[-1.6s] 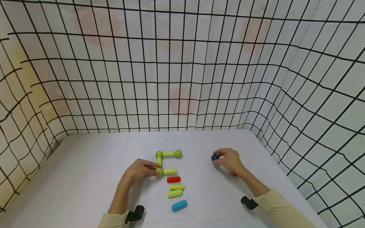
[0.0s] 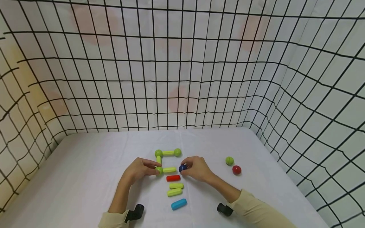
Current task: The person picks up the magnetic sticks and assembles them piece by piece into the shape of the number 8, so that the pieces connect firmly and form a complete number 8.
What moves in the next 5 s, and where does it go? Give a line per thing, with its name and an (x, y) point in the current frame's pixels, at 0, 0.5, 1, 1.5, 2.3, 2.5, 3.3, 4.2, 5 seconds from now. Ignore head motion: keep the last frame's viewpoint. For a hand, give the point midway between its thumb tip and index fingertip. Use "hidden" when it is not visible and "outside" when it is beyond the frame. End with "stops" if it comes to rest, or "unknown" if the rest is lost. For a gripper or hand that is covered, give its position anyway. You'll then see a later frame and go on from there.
red magnetic stick: (173, 178) (173, 178) (173, 178) (173, 178) (173, 178) (171, 179) (172, 178) (172, 172) (177, 155)
right hand: (184, 168) (183, 168) (181, 168) (181, 168) (174, 174) (174, 175) (173, 178) (174, 172) (177, 155)

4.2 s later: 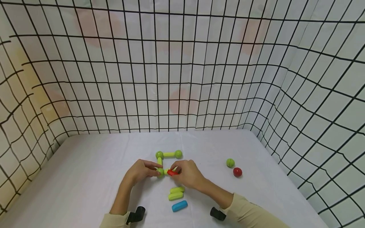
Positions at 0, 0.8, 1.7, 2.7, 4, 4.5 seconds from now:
red magnetic stick: (172, 173) (178, 157) (179, 157) (180, 159) (179, 159) (179, 155)
right hand: (174, 173) (178, 156) (180, 155) (181, 155) (181, 155) (181, 151)

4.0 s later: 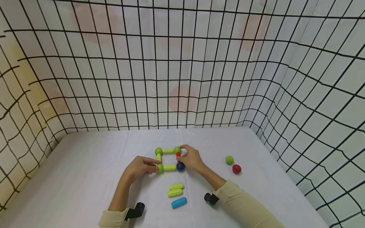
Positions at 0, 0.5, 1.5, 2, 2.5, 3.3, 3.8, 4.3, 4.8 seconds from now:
lime green magnetic stick: (177, 187) (177, 187) (177, 187) (177, 187) (175, 187) (173, 183) (171, 181) (167, 174) (163, 172)
right hand: (181, 152) (181, 149) (178, 160) (178, 178) (179, 184) (175, 183) (173, 180) (168, 173) (164, 172)

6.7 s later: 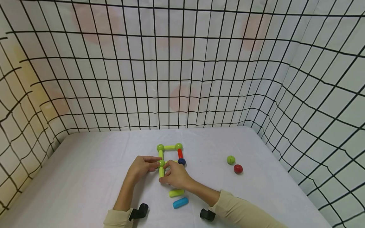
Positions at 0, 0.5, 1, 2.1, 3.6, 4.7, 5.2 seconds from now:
green magnetic ball: (231, 160) (231, 160) (231, 160) hidden (230, 160) (210, 163) (196, 168)
right hand: (164, 174) (165, 173) (179, 162) (218, 151) (232, 159) (211, 162) (196, 168)

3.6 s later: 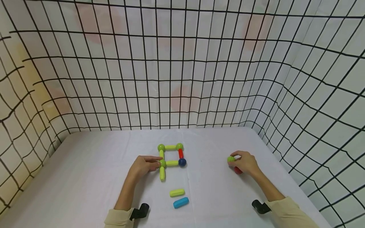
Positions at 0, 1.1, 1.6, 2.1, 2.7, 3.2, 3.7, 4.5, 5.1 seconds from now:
green magnetic ball: (231, 160) (211, 163) (197, 168) (184, 173) (169, 180) (162, 186) stops
right hand: (232, 160) (212, 163) (197, 168) (184, 173) (169, 180) (163, 186) stops

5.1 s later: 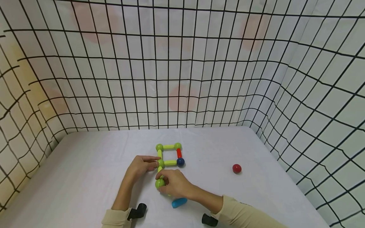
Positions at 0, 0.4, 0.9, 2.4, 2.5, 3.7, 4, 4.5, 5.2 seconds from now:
lime green magnetic stick: (174, 192) (174, 192) (174, 192) (174, 185) (174, 185) (172, 184) (173, 183) stops
left hand: (162, 161) (162, 161) (162, 161) (162, 161) (162, 161) (162, 161) (162, 160) (163, 159) (168, 175)
right hand: (160, 184) (161, 183) (172, 187) (178, 186) (178, 185) (176, 184) (176, 183) stops

